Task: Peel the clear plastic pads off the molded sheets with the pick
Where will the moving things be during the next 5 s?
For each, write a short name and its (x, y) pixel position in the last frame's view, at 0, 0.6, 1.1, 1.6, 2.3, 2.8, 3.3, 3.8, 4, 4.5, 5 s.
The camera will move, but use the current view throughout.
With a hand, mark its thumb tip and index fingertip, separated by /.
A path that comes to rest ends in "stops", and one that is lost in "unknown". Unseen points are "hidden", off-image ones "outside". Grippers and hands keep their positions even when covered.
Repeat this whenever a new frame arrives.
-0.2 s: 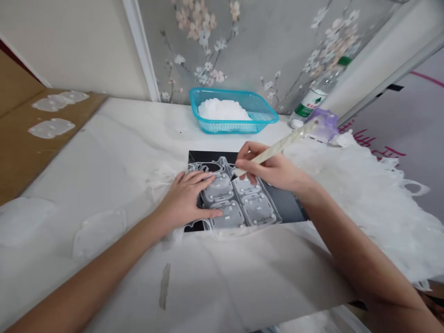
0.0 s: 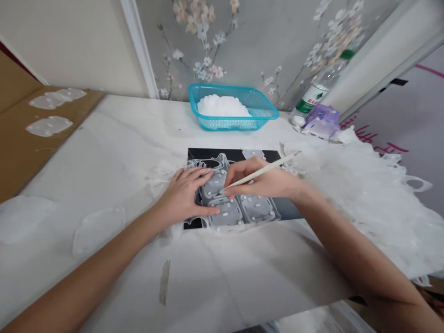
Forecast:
white-handled pick: (259, 172) (255, 181) (254, 174) (256, 176) (254, 175) (250, 183) (254, 171) (258, 170) (254, 168) (261, 170) (257, 164)
right hand: (226, 195)/(229, 191) (228, 196)/(233, 200) (226, 195)/(231, 195) (230, 194)/(236, 196) (223, 192)/(230, 195) (221, 196)/(229, 200) (227, 193)/(233, 194) (235, 191)/(239, 192) (230, 191)/(234, 191) (234, 192)/(239, 194) (223, 185)/(230, 185)

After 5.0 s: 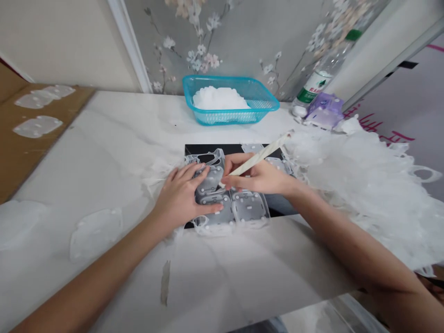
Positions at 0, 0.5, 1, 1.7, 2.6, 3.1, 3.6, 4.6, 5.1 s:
white-handled pick: (256, 159) (242, 175) (243, 194) (239, 193) (236, 191) (234, 191) (233, 196) (234, 193) (238, 187)
clear molded plastic sheet: (229, 195) (229, 195) (229, 195) (229, 195) (220, 196) stops
clear plastic pad: (211, 179) (211, 179) (211, 179) (211, 179) (206, 177) (203, 171) (203, 172) (206, 175) (213, 173)
left hand: (223, 207)/(210, 169) (224, 205)/(209, 171) (218, 204)/(208, 169) (220, 204)/(204, 163) (214, 182)/(192, 189) (211, 179)/(209, 179) (211, 180)/(211, 179) (214, 187)/(211, 191) (211, 193)/(208, 200)
right hand: (221, 183)/(228, 183) (212, 188)/(219, 190) (213, 193)/(223, 198) (217, 194)/(211, 187) (221, 172)/(217, 170) (214, 184)/(211, 173) (214, 179)/(211, 173) (218, 175)/(217, 173) (223, 165)/(222, 167)

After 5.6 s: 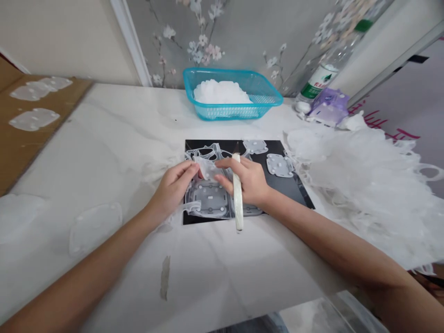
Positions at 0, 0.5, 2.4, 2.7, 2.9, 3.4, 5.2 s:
white-handled pick: (237, 190) (233, 191) (266, 168) (271, 158) (256, 153) (251, 172) (238, 179)
clear molded plastic sheet: (221, 191) (221, 193) (222, 189) (219, 189) (218, 189) (218, 190) (205, 188)
clear plastic pad: (208, 167) (210, 168) (236, 168) (239, 170) (238, 177) (245, 179) (244, 182)
left hand: (201, 166)/(202, 181) (209, 175)/(210, 189) (189, 176)/(181, 181) (194, 163)/(170, 182) (195, 169)/(168, 181) (186, 176)/(169, 183) (195, 163)/(174, 152)
right hand: (215, 176)/(216, 168) (209, 186)/(206, 170) (240, 147)/(253, 157) (239, 141)/(249, 157) (228, 154)/(248, 162) (233, 175)/(242, 173) (223, 174)/(238, 176)

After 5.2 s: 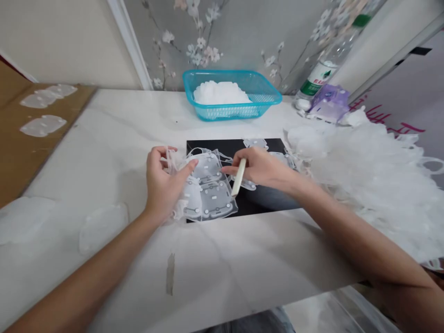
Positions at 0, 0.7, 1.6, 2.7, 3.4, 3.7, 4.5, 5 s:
white-handled pick: (239, 177) (267, 158) (279, 155) (244, 160) (235, 196) (261, 184) (260, 171) (256, 180)
clear molded plastic sheet: (207, 187) (209, 186) (209, 184) (209, 185) (211, 187) (216, 185) (211, 180) (209, 178)
clear plastic pad: (244, 179) (257, 157) (279, 162) hidden (253, 152) stops
clear plastic pad: (205, 166) (207, 166) (207, 165) (211, 164) (215, 166) (223, 165) (209, 158) (208, 157)
left hand: (196, 162)/(176, 153) (196, 168)/(178, 153) (195, 168)/(181, 156) (182, 158)/(168, 162) (213, 180)/(198, 171) (206, 180)/(211, 172) (206, 178)/(209, 159) (208, 172)/(203, 157)
right hand: (224, 173)/(239, 174) (270, 156)/(263, 150) (282, 160)/(278, 151) (245, 161)/(246, 153) (225, 205)/(230, 190) (236, 150)/(248, 170) (230, 157)/(234, 155) (223, 173)/(226, 175)

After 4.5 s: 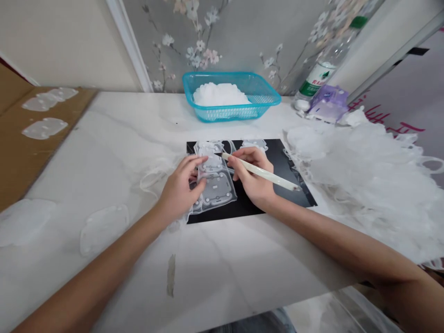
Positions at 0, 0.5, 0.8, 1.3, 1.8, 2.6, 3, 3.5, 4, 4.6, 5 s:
white-handled pick: (260, 172) (256, 180) (252, 182) (247, 193) (258, 181) (251, 190) (260, 182) (239, 190) (236, 193) (235, 190) (249, 179)
clear molded plastic sheet: (212, 180) (209, 179) (210, 181) (212, 185) (208, 183) (208, 184) (210, 183) (213, 191) stops
clear plastic pad: (210, 159) (208, 158) (211, 159) (213, 159) (210, 160) (209, 159) (212, 161) (213, 170) (210, 171) (209, 174) (224, 168)
left hand: (206, 179)/(209, 160) (208, 173)/(203, 158) (206, 176)/(210, 160) (206, 180)/(215, 164) (204, 178)/(210, 160) (206, 177)/(208, 158) (207, 178)/(210, 158) (215, 185)/(212, 157) (215, 182)/(208, 164) (211, 189)/(210, 168) (214, 189)/(212, 164)
right hand: (230, 157)/(234, 156) (223, 173)/(226, 176) (219, 177)/(221, 180) (219, 183)/(218, 187) (236, 179)/(238, 189) (224, 182)/(223, 187) (238, 181)/(242, 189) (217, 181)/(213, 173) (218, 181)/(212, 176) (220, 174)/(217, 173) (232, 157)/(229, 162)

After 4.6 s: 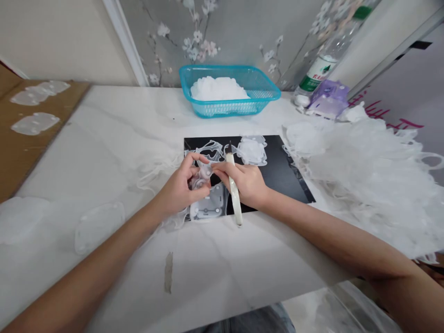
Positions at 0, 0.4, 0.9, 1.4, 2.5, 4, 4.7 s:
white-handled pick: (233, 187) (247, 175) (236, 187) (253, 163) (274, 147) (232, 207) (303, 186)
clear molded plastic sheet: (208, 190) (211, 189) (213, 191) (212, 186) (211, 184) (204, 189) (215, 181)
clear plastic pad: (207, 171) (222, 164) (211, 170) (231, 155) (244, 141) (214, 183) (211, 200)
left hand: (208, 186)/(207, 165) (212, 186)/(209, 160) (210, 176)/(205, 159) (200, 178)/(197, 162) (198, 182)/(186, 184) (208, 166)/(205, 195) (218, 195)/(222, 188)
right hand: (217, 171)/(215, 170) (229, 154)/(227, 158) (213, 174)/(212, 167) (246, 137)/(243, 144) (256, 124)/(262, 135) (212, 199)/(208, 200) (287, 148)/(261, 125)

